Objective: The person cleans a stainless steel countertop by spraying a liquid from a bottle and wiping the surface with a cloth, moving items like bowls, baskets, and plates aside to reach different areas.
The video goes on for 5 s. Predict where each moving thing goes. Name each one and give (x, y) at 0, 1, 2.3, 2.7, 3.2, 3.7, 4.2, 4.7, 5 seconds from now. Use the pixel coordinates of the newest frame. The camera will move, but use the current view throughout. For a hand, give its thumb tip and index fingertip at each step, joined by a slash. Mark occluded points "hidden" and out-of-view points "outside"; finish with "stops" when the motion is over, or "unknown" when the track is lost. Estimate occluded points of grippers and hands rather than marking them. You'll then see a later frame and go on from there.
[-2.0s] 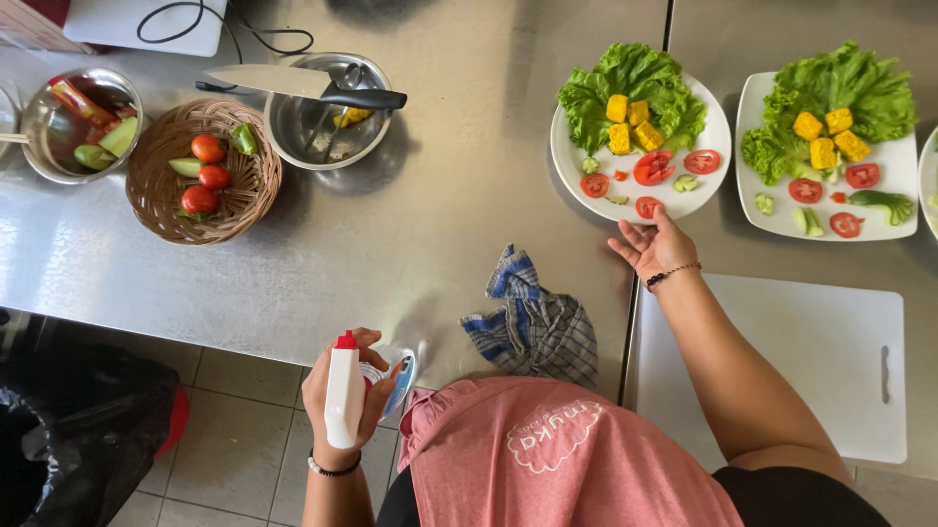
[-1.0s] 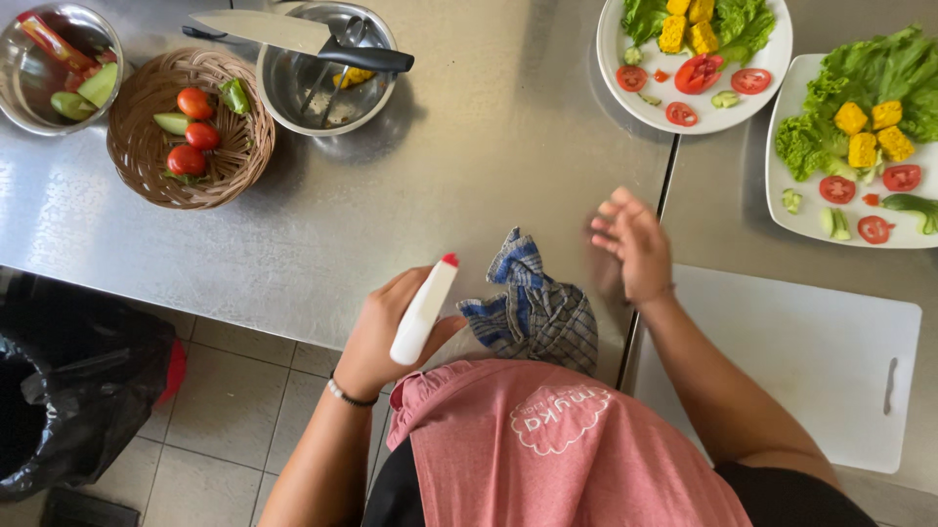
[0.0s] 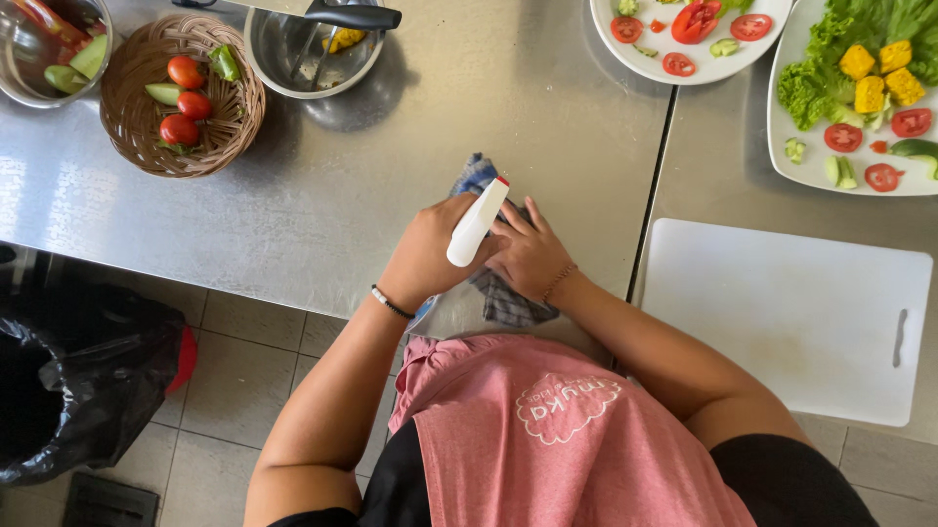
spray bottle with white and red head: (472, 230) (301, 222) (285, 243) (282, 243) (318, 222) (360, 252) (449, 265) (474, 282) (427, 337)
blue and grey checked cloth: (495, 256) (565, 86) outside (487, 65) (594, 95) (481, 171) (538, 198) (579, 210) (447, 233)
left hand: (502, 246)/(488, 215) (341, 212)/(323, 187) (280, 246)/(262, 223) (316, 243)/(297, 216) (356, 215)/(338, 190) (392, 244)/(382, 216) (480, 265)/(468, 244) (503, 280)/(482, 267) (459, 330)/(439, 309)
right hand: (490, 263)/(481, 240) (576, 97)/(608, 56) outside (508, 122)/(515, 77) (595, 111)/(618, 78) (474, 209)/(467, 173) (527, 232)/(528, 188) (593, 210)/(589, 174) (455, 260)/(436, 221)

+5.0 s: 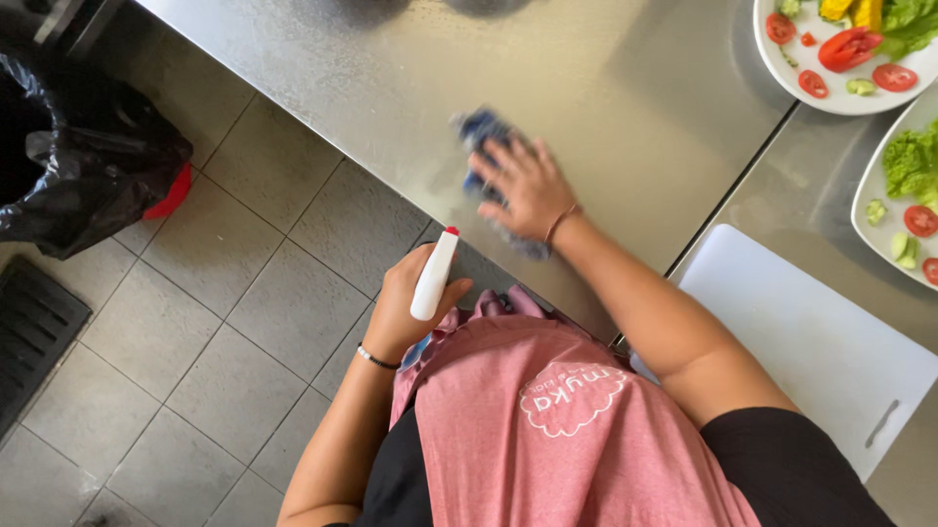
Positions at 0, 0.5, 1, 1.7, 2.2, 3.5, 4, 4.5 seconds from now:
spray bottle with white and red head: (432, 281) (346, 320) (248, 341) (127, 352) (43, 363) (79, 184) (122, 161) (186, 166)
blue and grey checked cloth: (495, 176) (426, 181) (519, 78) (424, 142) (175, 121) (391, 147) (513, 210) (394, 142)
left hand: (468, 285)/(455, 255) (384, 313)/(364, 289) (286, 336)/(267, 308) (166, 338)/(145, 315) (84, 342)/(50, 317) (121, 197)/(116, 163) (158, 183)/(164, 152) (222, 190)/(228, 157)
right hand: (484, 209)/(479, 159) (428, 201)/(427, 135) (494, 79)/(521, 41) (411, 158)/(424, 108) (164, 135)/(149, 80) (373, 138)/(415, 113) (503, 190)/(548, 185) (372, 164)/(399, 127)

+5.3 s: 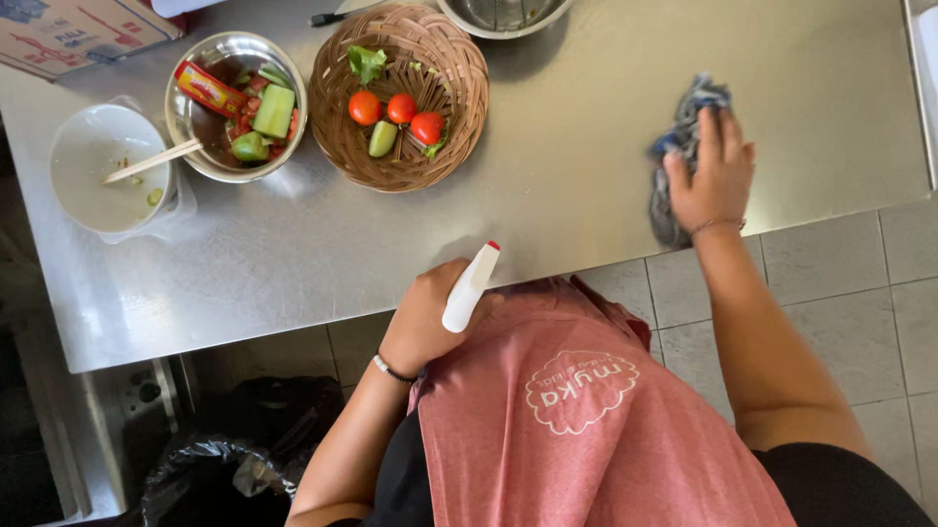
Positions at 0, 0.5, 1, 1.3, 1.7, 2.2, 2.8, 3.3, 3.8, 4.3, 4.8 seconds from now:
spray bottle with white and red head: (467, 290) (350, 342) (347, 325) (343, 317) (388, 284) (451, 305) (416, 354) (408, 347) (430, 338) (506, 328) (492, 335)
blue and grey checked cloth: (683, 158) (519, 143) (556, 100) (733, 69) (630, 152) (608, 111) (547, 166) (736, 102) (527, 163) (690, 148) (729, 153)
left hand: (495, 301)/(477, 283) (404, 338)/(380, 300) (390, 315)/(363, 282) (378, 307)/(355, 274) (417, 271)/(394, 237) (481, 298)/(465, 264) (443, 340)/(421, 310) (433, 336)/(413, 303) (456, 329)/(443, 298) (539, 319)/(527, 286) (531, 333)/(517, 291)
right hand: (669, 149)/(705, 106) (503, 153)/(500, 119) (540, 102)/(549, 63) (715, 51)/(760, 25) (611, 163)/(623, 122) (588, 127)/(598, 83) (530, 170)/(534, 130) (727, 84)/(748, 58) (522, 187)/(514, 157) (671, 160)/(686, 125) (705, 155)/(731, 120)

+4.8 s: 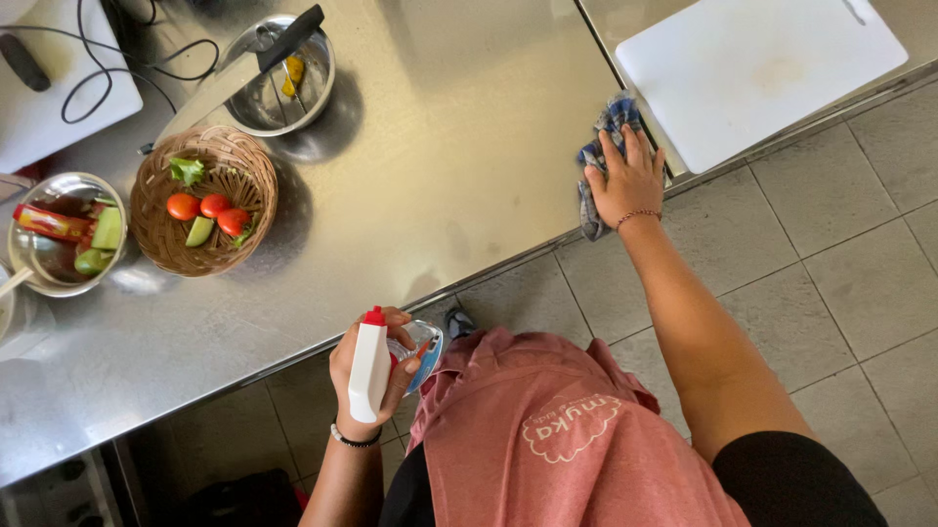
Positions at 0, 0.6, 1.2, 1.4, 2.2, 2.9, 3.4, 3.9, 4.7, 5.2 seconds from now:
spray bottle with white and red head: (381, 363) (271, 381) (350, 377) (365, 356) (301, 432) (293, 420) (288, 415) (290, 405) (301, 405) (312, 411)
blue and grey checked cloth: (607, 158) (539, 141) (504, 167) (497, 164) (360, 152) (333, 216) (347, 154) (358, 225) (422, 159) (378, 147)
left hand: (421, 355)/(400, 317) (319, 370)/(288, 334) (383, 375)/(364, 354) (395, 354)/(376, 348) (337, 394)/(292, 383) (333, 384)/(290, 375) (324, 378)/(281, 367) (319, 369)/(288, 360) (328, 369)/(296, 362) (339, 372)/(301, 362)
right hand: (586, 163)/(601, 129) (511, 140)/(526, 107) (488, 172)/(486, 137) (485, 175)/(483, 137) (353, 165)/(332, 135) (324, 240)/(295, 216) (341, 167)/(320, 141) (364, 241)/(334, 221) (408, 181)/(397, 134) (365, 160)/(351, 122)

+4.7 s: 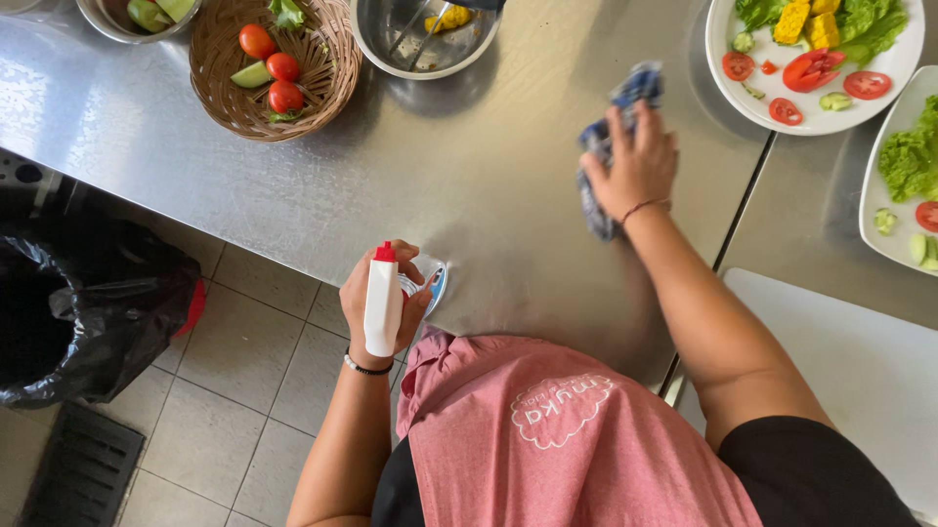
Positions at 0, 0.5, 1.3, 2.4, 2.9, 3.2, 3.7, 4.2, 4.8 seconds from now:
spray bottle with white and red head: (390, 299) (396, 311) (396, 306) (230, 444) (182, 494) (141, 523) (14, 495) outside outside
blue and grey checked cloth: (613, 146) (583, 105) (494, 178) (413, 198) (409, 208) (283, 215) (127, 297) (50, 296) (139, 307)
left hand: (435, 284)/(410, 257) (443, 294)/(415, 260) (429, 303)/(409, 299) (266, 424)/(245, 419) (216, 472)/(197, 470) (174, 498)/(153, 499) (51, 471)/(27, 468) outside outside
right hand: (582, 156)/(612, 107) (562, 108)/(579, 65) (475, 185)/(483, 127) (391, 203)/(403, 157) (382, 210)/(402, 160) (254, 227)/(263, 170) (127, 320)/(92, 272) (48, 319)/(13, 274) (135, 330)/(121, 281)

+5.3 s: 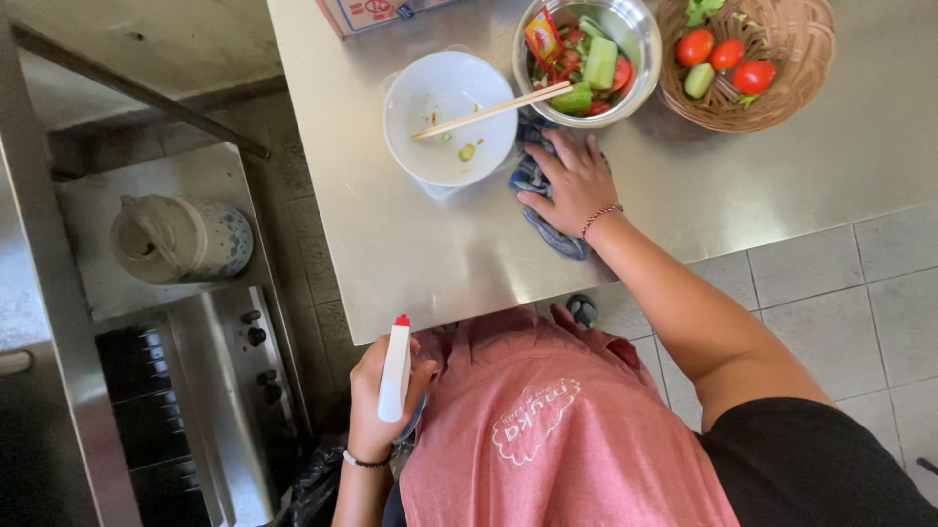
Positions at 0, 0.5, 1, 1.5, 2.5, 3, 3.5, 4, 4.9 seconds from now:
spray bottle with white and red head: (396, 373) (538, 304) (621, 273) (647, 252) (598, 210) (541, 200) (636, 221) (618, 227) (592, 245)
blue and grey checked cloth: (542, 184) (601, 135) (843, 96) (882, 89) (721, 109) (812, 46) (800, 1) (668, 126) (637, 136)
left hand: (431, 363)/(413, 348) (570, 299)/(554, 283) (655, 270)/(639, 255) (678, 252)/(666, 237) (629, 210)/(614, 196) (572, 200)/(557, 185) (667, 220)/(648, 187) (643, 229)/(616, 217) (630, 242)/(602, 232)
right hand: (523, 201)/(530, 150) (583, 152)/(597, 96) (820, 83)/(875, 50) (876, 79)/(907, 54) (693, 116)/(711, 77) (787, 27)/outside outside (644, 141)/(643, 94) (614, 155)/(608, 116)

